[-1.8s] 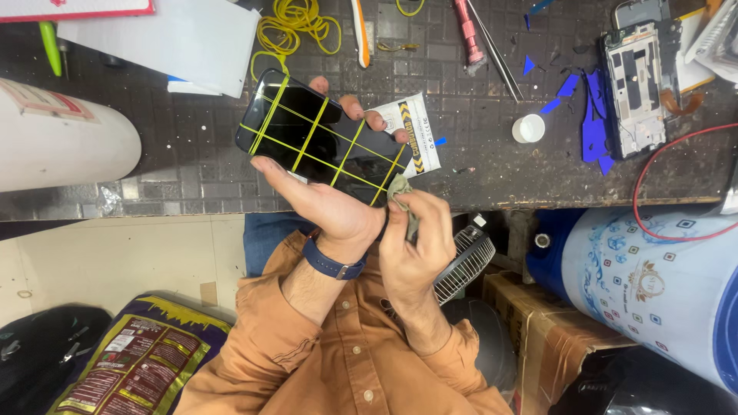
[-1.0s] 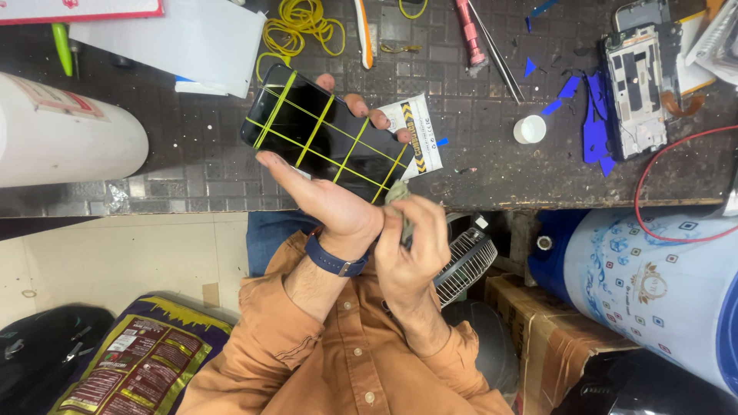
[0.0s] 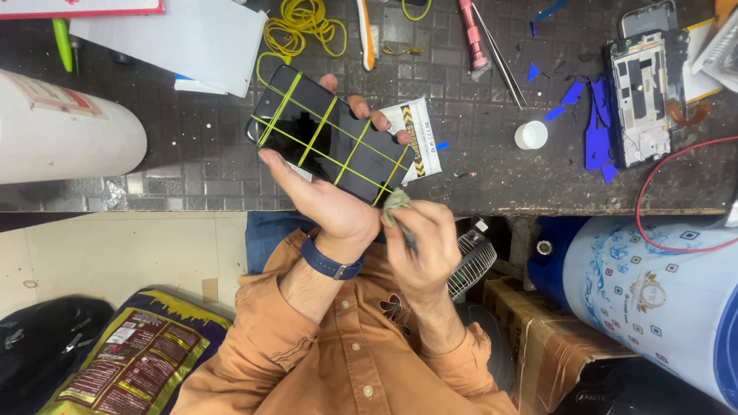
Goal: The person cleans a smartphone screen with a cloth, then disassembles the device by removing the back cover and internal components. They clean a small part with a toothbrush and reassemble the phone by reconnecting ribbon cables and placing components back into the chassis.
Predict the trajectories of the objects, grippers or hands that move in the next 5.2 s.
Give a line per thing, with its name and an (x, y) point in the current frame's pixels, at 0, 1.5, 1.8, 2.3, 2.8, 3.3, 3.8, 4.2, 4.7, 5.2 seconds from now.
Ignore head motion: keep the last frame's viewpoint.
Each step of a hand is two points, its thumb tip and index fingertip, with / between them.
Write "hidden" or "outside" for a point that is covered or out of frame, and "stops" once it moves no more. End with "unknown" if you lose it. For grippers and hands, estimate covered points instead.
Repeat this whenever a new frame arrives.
smartphone wrapped in yellow rubber bands: (330, 136) (345, 131) (348, 128) (382, 147) (393, 155) (405, 160) (390, 147) (365, 153) (296, 154) outside
small olive-green cloth: (398, 206) (432, 182) (448, 174) (451, 179) (438, 164) (455, 150) (472, 185) (476, 189) (410, 198) hidden
white Ticon screen protector packet: (411, 135) (411, 135) (411, 135) (411, 135) (411, 135) (411, 135) (411, 135) (411, 135) (411, 135) (312, 164)
left hand: (253, 149)/(331, 79) (267, 126)/(365, 85) (269, 118)/(371, 83) (326, 108)/(429, 100) (337, 109)/(431, 102) (351, 110)/(443, 109) (335, 112)/(430, 100) (295, 116)/(412, 103) (201, 120)/(333, 78) outside
right hand: (388, 213)/(400, 207) (421, 183)/(431, 179) (439, 176)/(448, 175) (448, 181)/(449, 181) (448, 172)/(443, 167) (453, 160)/(452, 154) (471, 185)/(477, 183) (475, 184)/(481, 181) (389, 190)/(402, 169) (353, 210)/(398, 110)

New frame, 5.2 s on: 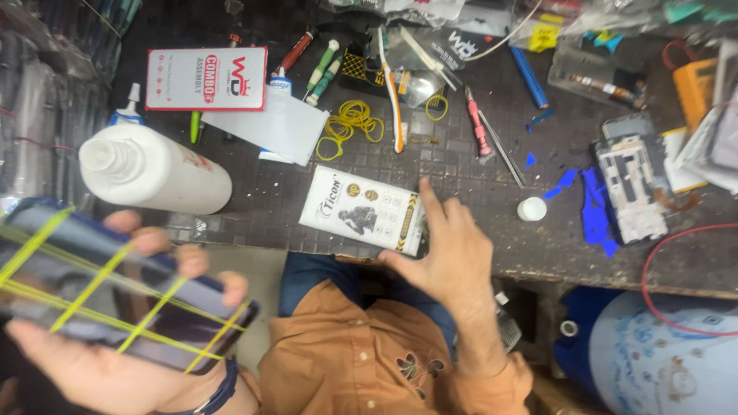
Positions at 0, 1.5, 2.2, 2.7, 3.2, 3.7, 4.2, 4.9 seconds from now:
small olive-green cloth: hidden (476, 220) (483, 199) (545, 250) (567, 262) (499, 312) (507, 329) (518, 352)
white plastic bottle: (156, 171) (156, 171) (156, 171) (156, 171) (188, 182) (394, 272) (407, 317) (425, 303)
white bottle cap: (532, 209) (532, 209) (532, 209) (548, 230) (572, 239) (469, 278) (471, 326) (488, 321)
white Ticon screen protector packet: (363, 210) (423, 173) (410, 191) stops
left hand: (14, 326)/(124, 242) outside (271, 280)/(282, 258) (287, 239)/(211, 250) (249, 202)/(168, 190) (391, 301)/(368, 237) (396, 343)/(407, 268) (425, 314)/(407, 263)
right hand: (386, 256)/(424, 183) (433, 222)/(489, 169) (457, 224)/(499, 175) (531, 230)/(558, 216) (555, 240)/(590, 239) (455, 303)/(489, 285) (468, 344)/(467, 315) (460, 331)/(507, 305)

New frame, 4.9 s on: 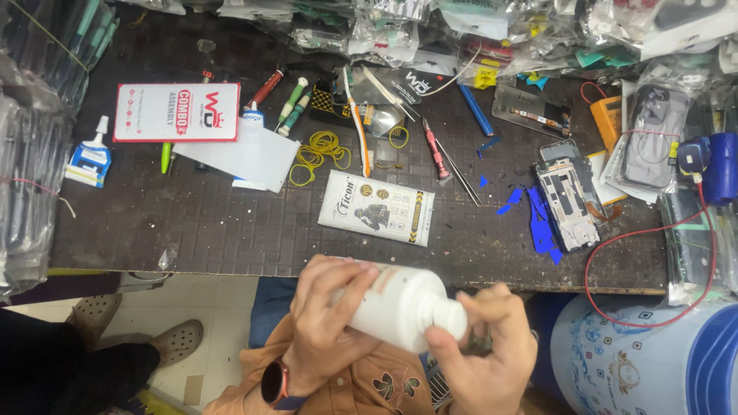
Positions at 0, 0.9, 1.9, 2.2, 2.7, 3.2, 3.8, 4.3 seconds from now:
small olive-green cloth: (477, 341) hidden hidden hidden (451, 282) (414, 285) (399, 266) (354, 254)
white plastic bottle: (392, 304) (394, 294) (396, 298) (386, 295) (75, 230) (31, 212) (114, 219) (114, 219)
white bottle cap: (450, 318) (446, 305) (448, 317) (441, 314) outside outside hidden hidden
left hand: (393, 319)/(373, 268) (376, 310)/(377, 266) (370, 309)/(386, 273) (361, 295)/(383, 272) (163, 230)/(24, 246) (108, 227)/outside (316, 317)/(289, 301) (330, 260)/(324, 257)
right hand: (425, 328)/(464, 300) (444, 318)/(454, 281) (439, 323)/(449, 301) (428, 307)/(443, 318) (449, 312)/(451, 285) (429, 293)/(434, 281) (415, 294)/(424, 292) (412, 303)/(417, 299)

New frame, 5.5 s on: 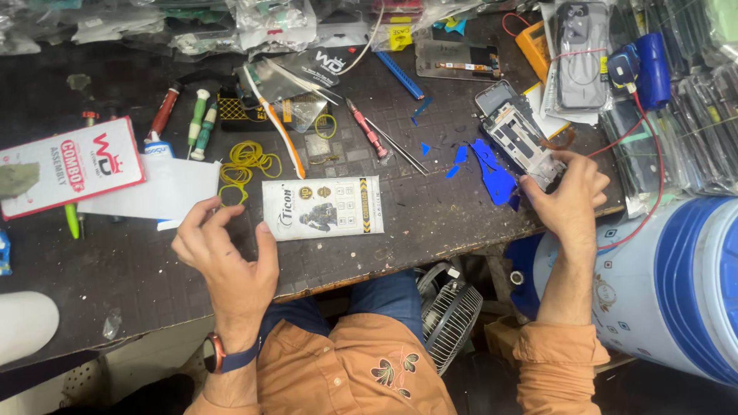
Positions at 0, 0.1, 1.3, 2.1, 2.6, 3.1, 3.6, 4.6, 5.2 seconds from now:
white Ticon screen protector packet: (323, 207) (323, 207) (323, 207) (323, 207) (325, 238) (322, 230) stops
open phone chassis: (525, 144) (524, 144) (320, 232) (322, 228) (321, 231) (318, 232) (315, 234) (333, 233) (329, 234)
left hand: (263, 229)/(239, 209) (263, 230)/(240, 210) (262, 240)/(256, 215) (309, 275)/(260, 211) (298, 276)/(276, 202) (297, 274)/(280, 211) (306, 273)/(286, 212) stops
right hand: (523, 184)/(559, 156) (522, 185)/(561, 153) (362, 262)/(353, 199) (365, 246)/(354, 183) (362, 261)/(359, 194) (348, 237)/(342, 220) (318, 250)/(316, 237) (517, 176)/(513, 165) (495, 165)/(495, 155)

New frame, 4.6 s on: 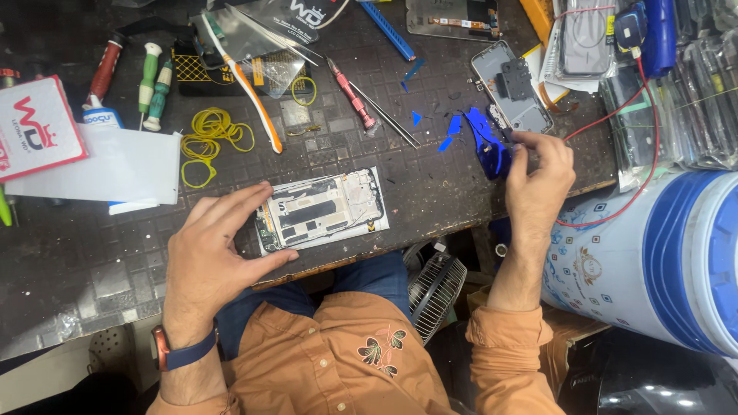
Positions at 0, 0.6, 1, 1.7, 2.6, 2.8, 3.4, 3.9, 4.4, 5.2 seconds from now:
small black plastic phone part: (498, 119) (493, 121) (494, 125) (485, 148) (268, 265) (279, 269) (314, 245) (314, 244) (311, 258) (336, 279)
white and orange toothbrush: (243, 83) (243, 83) (243, 83) (243, 83) (243, 83) (236, 76) (381, 59) (365, 240) (331, 249) (346, 256)
left hand: (295, 257)/(269, 188) (291, 256)/(264, 190) (291, 252)/(264, 190) (282, 261)/(257, 198) (243, 267)/(260, 232) (248, 263)/(272, 222) (297, 238)/(298, 207) (299, 233)/(308, 207) (303, 244)/(315, 224) (321, 262)/(329, 240)
right hand: (519, 146)/(516, 135) (494, 132)/(496, 122) (498, 135)/(497, 130) (494, 146)/(492, 147) (272, 157)/(276, 153) (250, 123)/(264, 102) (367, 132)/(362, 109) (365, 254)/(366, 225) (356, 265)/(318, 237) (364, 267)/(343, 241)

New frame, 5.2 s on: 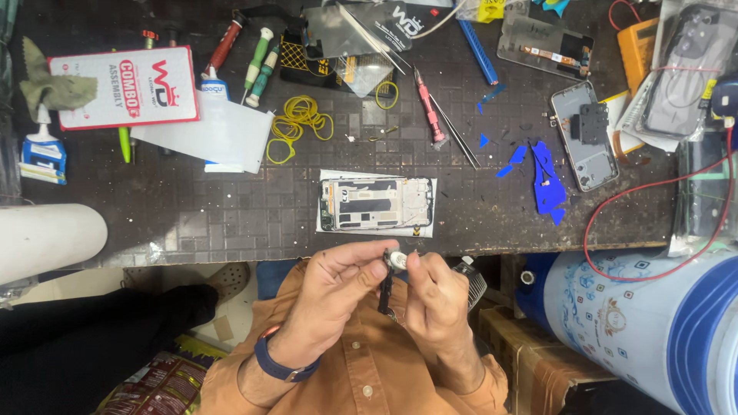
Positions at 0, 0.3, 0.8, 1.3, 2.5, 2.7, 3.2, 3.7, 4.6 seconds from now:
small black plastic phone part: (386, 282) (381, 278) (384, 276) (381, 261) (382, 253) (380, 251) (380, 255) (389, 264) (383, 189)
white and orange toothbrush: (404, 265) (392, 276) (400, 271) (423, 275) (397, 241) (389, 249) (391, 254) (398, 254) (440, 248)
left hand: (378, 264)/(388, 243) (372, 262)/(383, 241) (379, 263)/(389, 245) (373, 246)/(384, 228) (372, 240)/(381, 220) (371, 239)/(379, 220) (371, 247)/(377, 227) (377, 249)/(384, 230) (357, 190)/(366, 183)
right hand: (415, 277)/(408, 252) (405, 287)/(396, 261) (409, 285)/(408, 259) (417, 284)/(430, 261) (403, 267)/(409, 232) (401, 275)/(400, 235) (398, 280)/(401, 242) (401, 283)/(404, 243) (419, 251)/(438, 221)

